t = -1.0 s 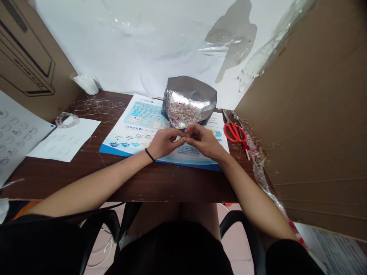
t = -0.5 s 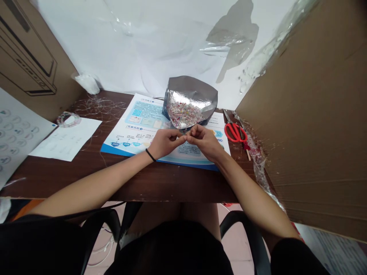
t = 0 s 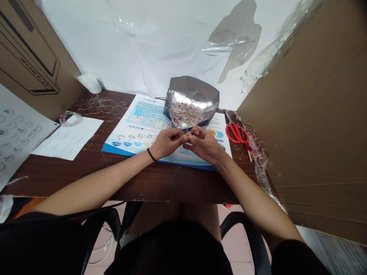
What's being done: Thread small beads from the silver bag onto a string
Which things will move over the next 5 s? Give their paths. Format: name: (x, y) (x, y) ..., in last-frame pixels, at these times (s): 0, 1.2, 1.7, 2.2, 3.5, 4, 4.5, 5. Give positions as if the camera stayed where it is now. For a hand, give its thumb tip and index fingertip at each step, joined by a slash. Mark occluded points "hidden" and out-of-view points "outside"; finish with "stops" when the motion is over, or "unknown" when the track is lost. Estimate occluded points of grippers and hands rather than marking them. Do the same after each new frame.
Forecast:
thin clear string with small beads: (188, 140) (185, 136) (194, 130) (192, 130) (187, 134) stops
left hand: (190, 138)/(180, 145) (187, 134)/(187, 115) (188, 117)/(192, 119) (196, 113)/(195, 115) (187, 131)/(186, 130) (187, 130)/(187, 131) (188, 130)/(188, 134) (189, 130)/(187, 137)
right hand: (191, 138)/(198, 137) (187, 133)/(184, 131) (209, 117)/(207, 119) (207, 118)/(207, 116) (192, 131)/(189, 132) (193, 130)/(192, 132) (191, 131)/(190, 133) (188, 134)/(187, 134)

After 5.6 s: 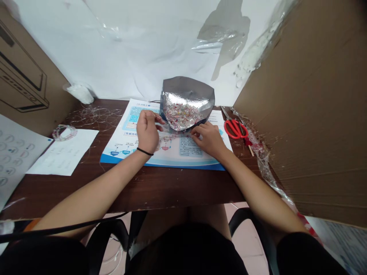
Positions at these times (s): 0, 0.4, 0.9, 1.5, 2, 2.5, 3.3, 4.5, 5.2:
thin clear string with small beads: (173, 136) (174, 134) (183, 134) (193, 129) (194, 130) (187, 133) (187, 134) stops
left hand: (152, 109)/(155, 119) (131, 105)/(137, 113) (185, 133)/(183, 139) (194, 120)/(197, 121) (190, 124)/(192, 123) (185, 133)/(187, 129) (186, 132)/(186, 131) (186, 129)/(187, 136) (187, 130)/(186, 138)
right hand: (193, 135)/(192, 136) (198, 135)/(197, 136) (185, 139)/(184, 134) (202, 122)/(199, 125) (201, 123)/(199, 125) (192, 130)/(192, 133) (191, 132)/(190, 134) (188, 132)/(188, 135) (187, 134)/(186, 135)

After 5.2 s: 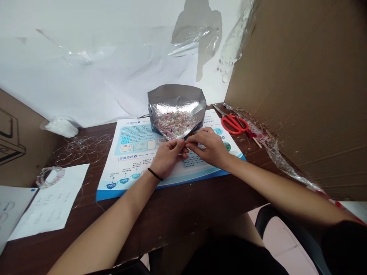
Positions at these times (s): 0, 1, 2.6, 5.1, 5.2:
thin clear string with small beads: (186, 146) (169, 150) hidden (179, 146) (179, 146)
left hand: (186, 139)/(187, 148) (105, 125)/(116, 129) (188, 125)/(188, 124) (179, 132)/(179, 133) unknown

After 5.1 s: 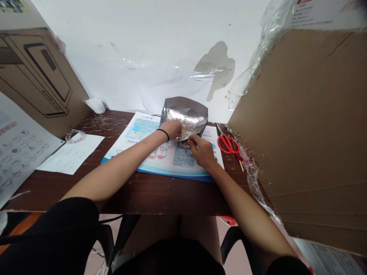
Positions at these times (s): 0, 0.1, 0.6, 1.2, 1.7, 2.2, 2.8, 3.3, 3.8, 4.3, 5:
thin clear string with small beads: (175, 146) (175, 146) (183, 146) stops

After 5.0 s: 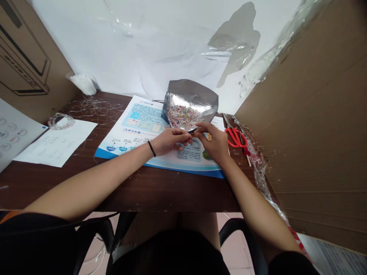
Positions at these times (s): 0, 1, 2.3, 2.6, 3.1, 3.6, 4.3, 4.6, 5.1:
thin clear string with small beads: (189, 140) (189, 140) (185, 137) (176, 138) (170, 138) (190, 136) (196, 133) (193, 132) (189, 136)
left hand: (191, 136)/(192, 139) (191, 137)/(191, 141) (183, 126)/(182, 130) (167, 110)/(166, 113) (148, 104)/(149, 105) (192, 133)/(191, 137) unknown
right hand: (198, 133)/(195, 125) (197, 135)/(190, 127) (196, 137)/(193, 126) (194, 141)/(189, 135) (193, 145)/(189, 146) (191, 138)/(192, 133) (206, 127)/(202, 128) (204, 127)/(201, 127) (197, 130)/(195, 132)

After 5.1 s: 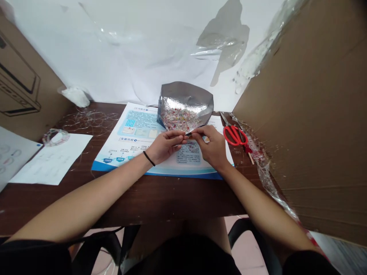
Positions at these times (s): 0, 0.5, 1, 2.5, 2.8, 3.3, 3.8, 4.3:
thin clear string with small beads: (186, 140) (187, 141) (188, 141) (187, 142) (187, 142) (185, 142) (178, 141) (172, 142)
left hand: (184, 138)/(184, 134) (187, 139)/(187, 139) (187, 138)/(188, 141) (187, 137)/(188, 142) (187, 137)/(188, 142) (187, 137)/(187, 143) (169, 123)/(170, 131) (137, 107)/(142, 115)
right hand: (194, 133)/(192, 135) (192, 136)/(189, 138) (191, 136)/(189, 139) (192, 136)/(190, 138) (191, 137)/(189, 139) (189, 138)/(187, 139) (190, 142)/(189, 142) (191, 146)/(190, 146)

